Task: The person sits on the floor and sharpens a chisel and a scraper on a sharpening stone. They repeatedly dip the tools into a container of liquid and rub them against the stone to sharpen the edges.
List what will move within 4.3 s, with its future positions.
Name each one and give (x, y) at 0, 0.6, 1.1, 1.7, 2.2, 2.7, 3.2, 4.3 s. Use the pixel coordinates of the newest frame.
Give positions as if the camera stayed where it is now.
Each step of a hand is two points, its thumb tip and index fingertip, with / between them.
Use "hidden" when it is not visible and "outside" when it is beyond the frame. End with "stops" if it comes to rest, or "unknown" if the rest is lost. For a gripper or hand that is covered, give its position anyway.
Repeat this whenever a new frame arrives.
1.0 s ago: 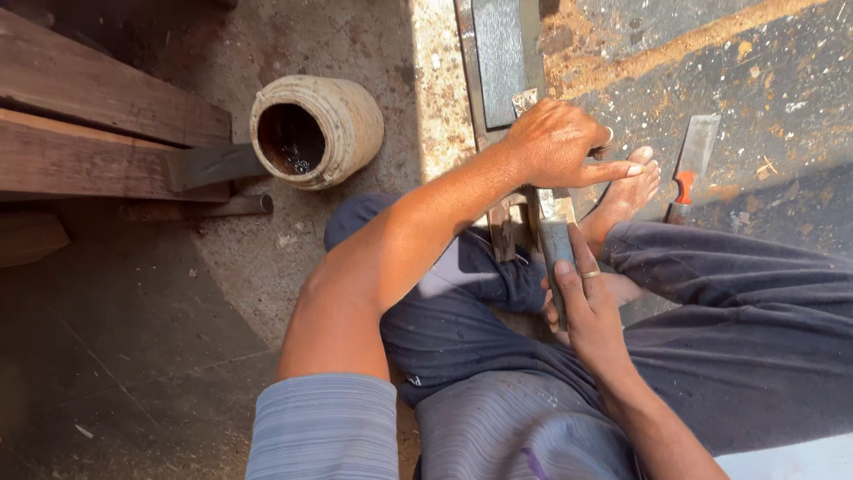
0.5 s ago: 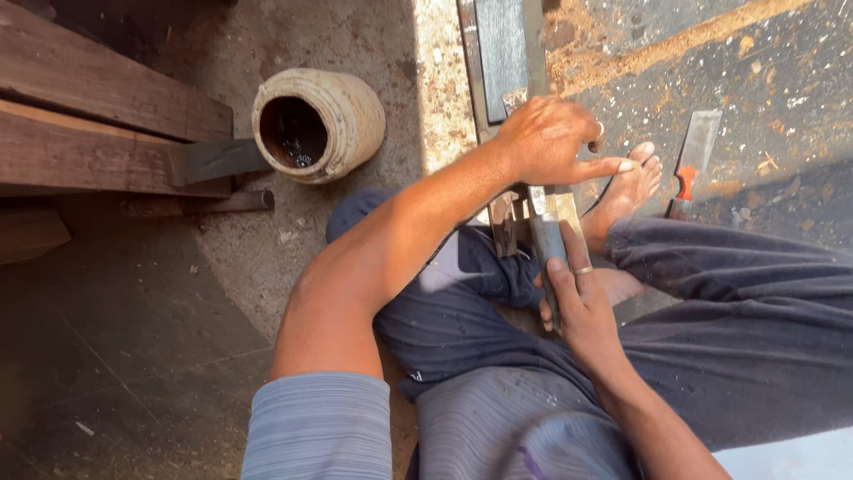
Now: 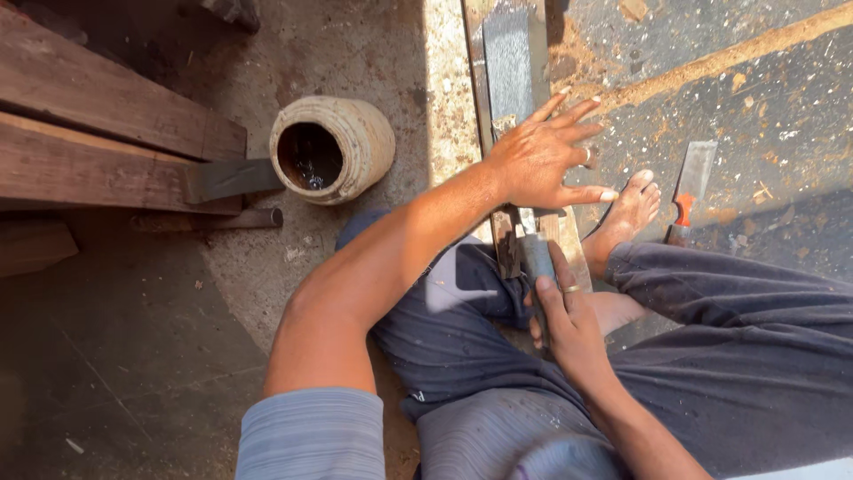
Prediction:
chisel with grey cylindrical handle: (529, 224) (521, 151) (535, 140) (535, 178) (519, 155) (507, 162) (488, 168) (492, 227)
left hand: (605, 189)/(578, 159) (602, 120)/(579, 89) (625, 112)/(623, 83) (618, 156)/(607, 128) (603, 130)/(572, 112) (583, 136)/(555, 122) (557, 133)/(537, 117) (551, 195)/(544, 166)
right hand: (541, 268)/(543, 243) (535, 224)/(543, 186) (544, 214)/(548, 173) (535, 242)/(548, 205) (526, 221)/(530, 186) (518, 228)/(520, 194) (508, 225)/(517, 188) (513, 277)/(521, 236)

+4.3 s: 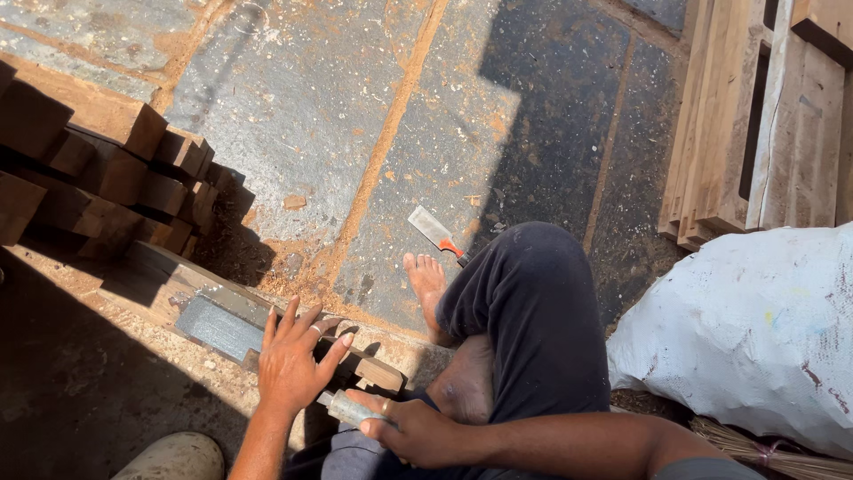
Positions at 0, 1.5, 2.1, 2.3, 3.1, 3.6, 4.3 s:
chisel with grey cylindrical handle: (325, 399) (318, 345) (351, 357) (310, 324) (383, 299) (420, 342) (418, 370)
left hand: (348, 336)/(334, 321) (342, 283)/(323, 279) (373, 292)/(361, 285) (330, 261)/(319, 253) (244, 367)/(217, 337) (356, 415)/(288, 354) (344, 426)/(300, 398)
right hand: (365, 420)/(348, 384) (351, 372)/(351, 354) (383, 377)/(372, 340) (354, 360)/(344, 332) (413, 366)/(364, 326) (425, 404)/(409, 378) (450, 426)/(429, 411)

